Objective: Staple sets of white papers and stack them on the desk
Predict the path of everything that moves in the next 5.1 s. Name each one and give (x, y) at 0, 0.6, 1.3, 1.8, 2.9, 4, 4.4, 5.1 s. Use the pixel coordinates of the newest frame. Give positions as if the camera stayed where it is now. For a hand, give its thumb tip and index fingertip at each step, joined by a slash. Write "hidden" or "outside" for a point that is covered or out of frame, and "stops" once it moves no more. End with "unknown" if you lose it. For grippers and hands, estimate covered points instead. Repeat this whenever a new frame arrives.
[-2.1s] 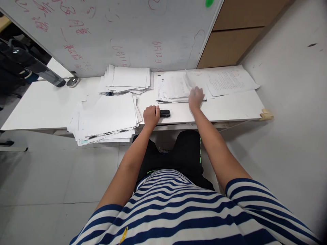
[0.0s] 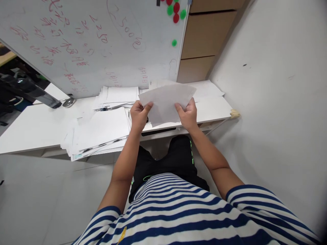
set of white papers: (166, 104) (163, 110) (163, 104) (162, 104) (162, 112) (173, 117) (176, 126) (167, 133)
left hand: (152, 103)/(146, 108) (150, 103)/(150, 106) (157, 106)/(154, 103) (159, 110)/(158, 108) (158, 113)/(158, 111) (159, 116)/(156, 115) (150, 120)/(147, 117) (151, 124)/(150, 119)
right hand: (176, 104)/(180, 94) (176, 107)/(175, 103) (168, 114)/(171, 105) (167, 113)/(170, 106) (166, 116)/(166, 115) (179, 128)/(179, 128) (189, 134)/(188, 133) (181, 135)/(179, 134)

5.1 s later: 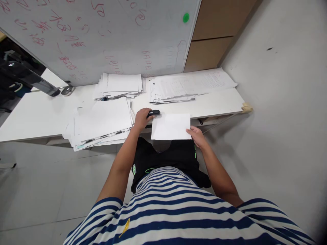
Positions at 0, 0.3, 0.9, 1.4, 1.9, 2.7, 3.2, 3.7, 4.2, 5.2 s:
black stapler: (152, 113) (153, 114) (156, 112) (160, 111) (158, 110) (152, 109) (149, 109) (146, 108) (149, 106) (151, 106)
set of white papers: (171, 127) (171, 126) (171, 125) (172, 121) (173, 122) (184, 120) (160, 108) (116, 84) stops
set of white papers: hidden hidden hidden hidden hidden hidden hidden (171, 87) (171, 87) (179, 87)
left hand: (154, 116)/(153, 111) (154, 117)/(154, 112) (163, 103)/(155, 110) (164, 106)/(157, 112) (157, 99)/(154, 107) (158, 112)/(153, 109) unknown
right hand: (186, 129)/(184, 128) (185, 128)/(183, 127) (184, 126)/(182, 127) (185, 126)/(183, 127) (185, 123)/(185, 127) (202, 124)/(201, 123) (182, 113)/(181, 114) (134, 80)/(138, 78) (172, 94)/(178, 88) (179, 93)/(183, 89)

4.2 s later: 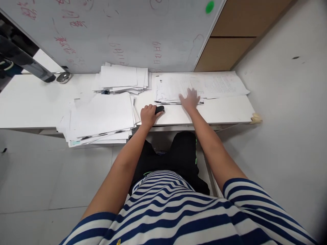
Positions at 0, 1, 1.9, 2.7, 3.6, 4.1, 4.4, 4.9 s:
black stapler: (157, 110) (160, 110) (164, 124) stops
set of white papers: (180, 86) (188, 87) (190, 93) (184, 115) (177, 107) stops
left hand: (163, 111)/(156, 109) (163, 111)/(156, 109) (171, 116)/(163, 101) (173, 103)/(169, 102) (175, 105)/(173, 102) (172, 108)/(169, 106) (169, 108)/(168, 106) (172, 110)/(170, 108)
right hand: (180, 94)/(186, 89) (187, 94)/(191, 90) (206, 97)/(201, 94) (214, 111)/(194, 103) (182, 108)/(179, 109) (178, 112)/(176, 112) (180, 114)/(179, 111) (179, 116)/(182, 114)

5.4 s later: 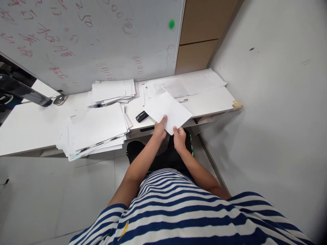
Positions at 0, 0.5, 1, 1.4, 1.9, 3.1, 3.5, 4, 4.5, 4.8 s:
black stapler: (143, 116) (148, 113) (150, 115) (151, 117) (155, 114) (150, 115) (147, 114) (144, 113) (139, 112) (142, 111)
set of white papers: (168, 112) (175, 126) (171, 126) (168, 126) (168, 125) (182, 122) (180, 119) (139, 100) (111, 89) (111, 89)
left hand: (166, 114)/(164, 113) (149, 114)/(145, 112) (150, 117)/(148, 113) (152, 119)/(150, 114) (156, 105)/(151, 112) (144, 108)/(146, 114) (142, 107)/(145, 112) (152, 117)/(148, 114) stops
right hand: (175, 126)/(174, 125) (186, 137)/(185, 137) (183, 134)/(182, 135) (181, 130)/(180, 131) (182, 129)/(181, 130) (201, 122)/(199, 120) (197, 125)/(195, 124) (156, 102)/(158, 105) (131, 90)/(133, 85) (160, 94)/(162, 89)

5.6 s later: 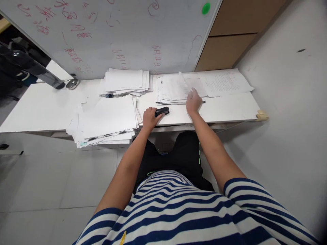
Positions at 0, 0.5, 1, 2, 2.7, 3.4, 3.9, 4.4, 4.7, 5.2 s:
set of white papers: (187, 84) (198, 57) (194, 83) (186, 85) (184, 85) (182, 86) (184, 86) stops
right hand: (192, 92)/(192, 88) (204, 73)/(205, 61) (185, 91)/(184, 89) (179, 92)/(179, 92) (179, 91)/(179, 90) (186, 81)/(185, 84) (182, 91)/(182, 85) (180, 90)/(179, 90) (183, 85)/(182, 88) (180, 91)/(182, 89)

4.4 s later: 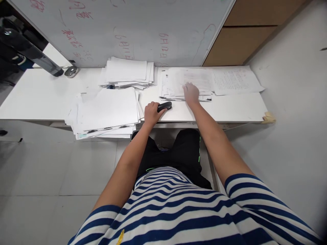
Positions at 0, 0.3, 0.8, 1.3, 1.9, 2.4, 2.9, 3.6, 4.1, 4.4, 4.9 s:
black stapler: (163, 107) (163, 107) (162, 107) (163, 106) (163, 106) (160, 105) (151, 110) stops
set of white papers: (191, 80) (189, 82) (190, 80) (190, 81) (189, 80) (185, 74) (190, 115) (187, 119) (184, 110) (196, 99) (186, 101)
left hand: (165, 109)/(160, 106) (165, 109)/(160, 106) (165, 109)/(160, 107) (165, 108)/(160, 106) (165, 109)/(160, 106) (165, 108)/(158, 101) (179, 109)/(176, 105) (178, 116)/(174, 111) (177, 107)/(173, 103) (185, 106)/(183, 101) (183, 108)/(180, 107)
right hand: (185, 85)/(184, 85) (189, 80)/(187, 83) (185, 86)/(187, 84) (185, 86)/(185, 86) (185, 86)/(185, 87) (190, 73)/(189, 78) (236, 91)/(212, 96) (218, 97)/(209, 106) (198, 110)/(193, 107) (210, 105)/(203, 101) (192, 110)/(191, 107)

